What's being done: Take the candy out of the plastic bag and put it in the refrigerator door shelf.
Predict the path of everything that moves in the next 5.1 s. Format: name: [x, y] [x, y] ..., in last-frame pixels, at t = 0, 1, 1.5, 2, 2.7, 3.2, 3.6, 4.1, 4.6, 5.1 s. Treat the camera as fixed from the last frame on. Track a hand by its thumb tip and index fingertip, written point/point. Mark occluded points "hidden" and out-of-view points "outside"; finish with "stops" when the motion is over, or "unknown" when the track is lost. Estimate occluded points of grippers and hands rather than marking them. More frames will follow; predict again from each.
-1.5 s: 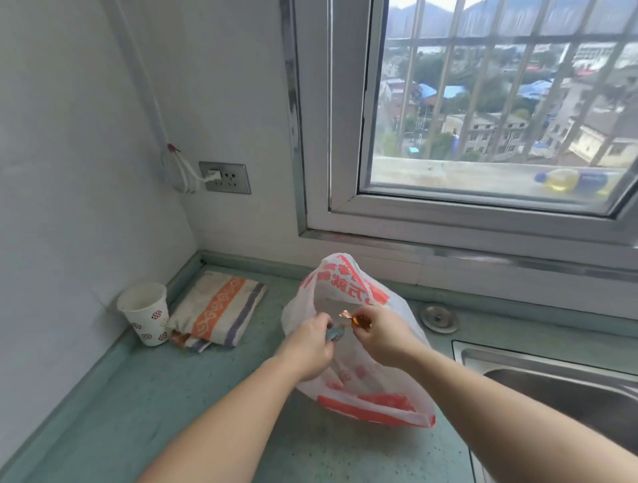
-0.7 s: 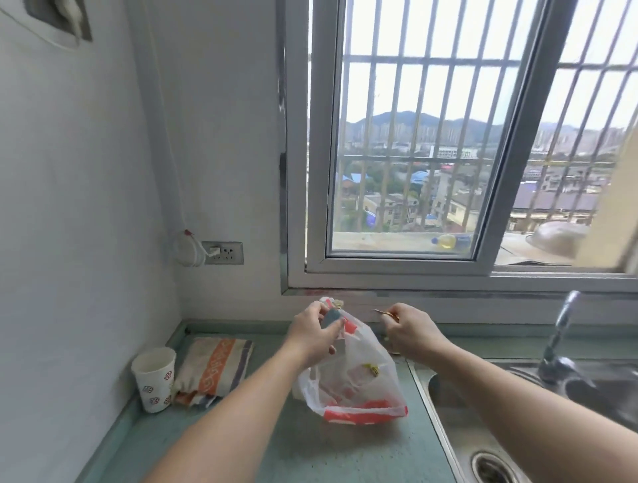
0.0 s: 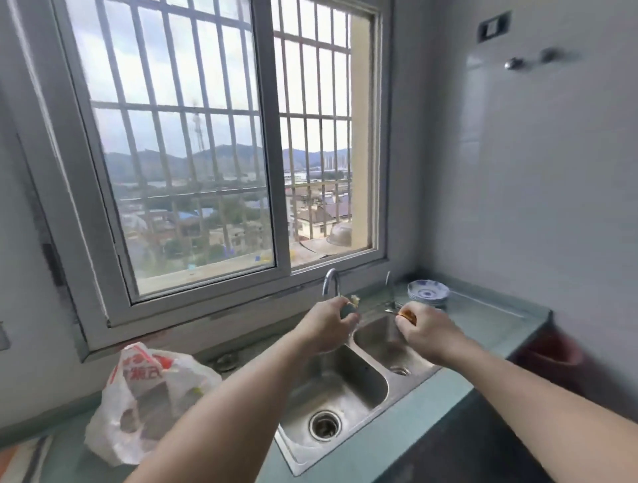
blue wrapped candy: [348, 309] outside hidden hidden hidden hidden hidden hidden hidden hidden
left hand: [358, 313]/[354, 313] outside unknown

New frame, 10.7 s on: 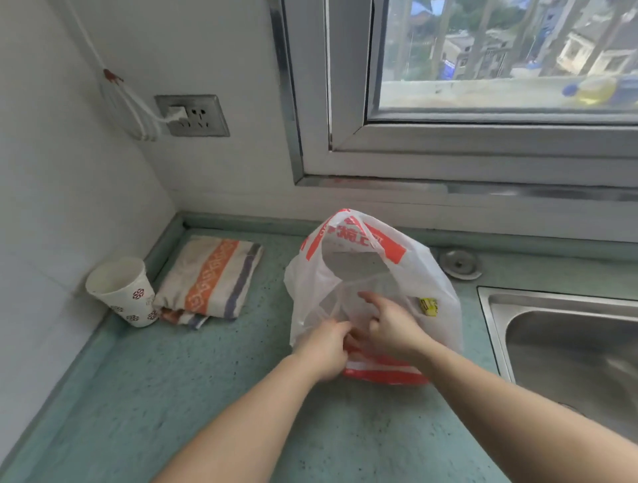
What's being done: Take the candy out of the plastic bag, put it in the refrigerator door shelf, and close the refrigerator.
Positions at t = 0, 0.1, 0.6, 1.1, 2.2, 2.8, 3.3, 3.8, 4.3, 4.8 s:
yellow wrapped candy: hidden hidden hidden hidden [402, 299] [385, 272] [407, 224] outside hidden hidden
yellow wrapped candy: [428, 306] [429, 303] [434, 292] [437, 305] [437, 300] [461, 301] [580, 255] hidden hidden hidden
white and red plastic bag: [371, 296] [366, 298] [414, 297] [415, 306] [420, 311] [433, 365] [433, 365] [433, 365] [433, 365] hidden
left hand: [341, 351]/[360, 341] [335, 346]/[356, 336] [403, 305]/[404, 297] [425, 279]/[426, 277] [412, 301]/[404, 312] [394, 277]/[379, 285] [422, 229]/[414, 225] outside unknown
right hand: [373, 323]/[361, 291] [396, 306]/[381, 267] [434, 308]/[435, 288] [434, 310]/[435, 302] [441, 308]/[445, 312] [432, 287]/[442, 304] [556, 231]/[545, 247] unknown

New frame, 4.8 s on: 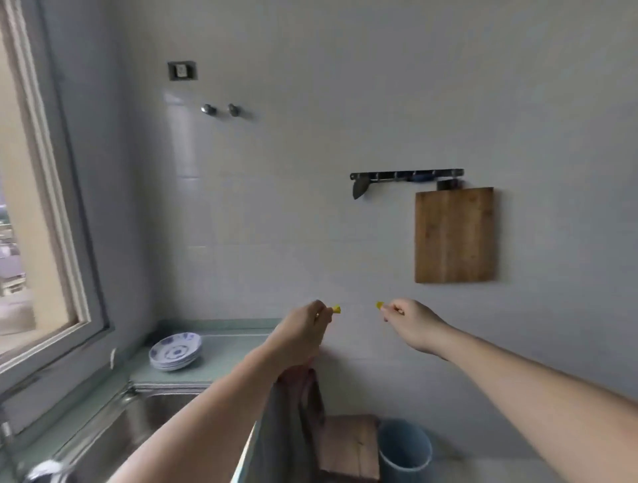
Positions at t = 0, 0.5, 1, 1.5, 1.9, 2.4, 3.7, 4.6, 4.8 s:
yellow wrapped candy: [333, 311] [535, 328] outside outside outside outside hidden hidden hidden
yellow wrapped candy: [383, 307] [636, 349] outside outside outside outside hidden hidden hidden
left hand: [328, 310]/[327, 323] [546, 323]/[527, 334] outside outside outside outside unknown
right hand: [382, 304]/[390, 322] [630, 339]/outside outside outside outside outside unknown

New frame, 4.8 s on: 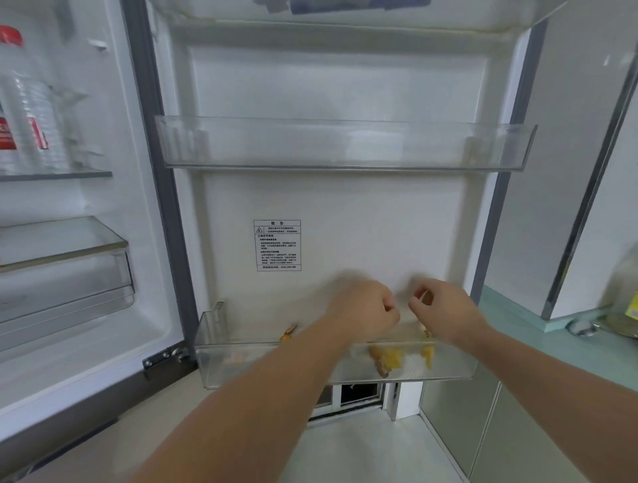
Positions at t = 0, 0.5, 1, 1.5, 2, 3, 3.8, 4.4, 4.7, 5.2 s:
upper refrigerator door: [342, 159] [342, 159] [342, 159] [332, 172] [314, 177] [176, 173] outside outside outside outside
left hand: [392, 307]/[389, 314] [392, 336]/[397, 354] [406, 382]/[386, 367] outside/[320, 449] outside unknown
right hand: [414, 298]/[414, 303] [419, 325]/[433, 345] [490, 302]/[480, 262] [586, 395]/[591, 283] outside/[621, 372] unknown

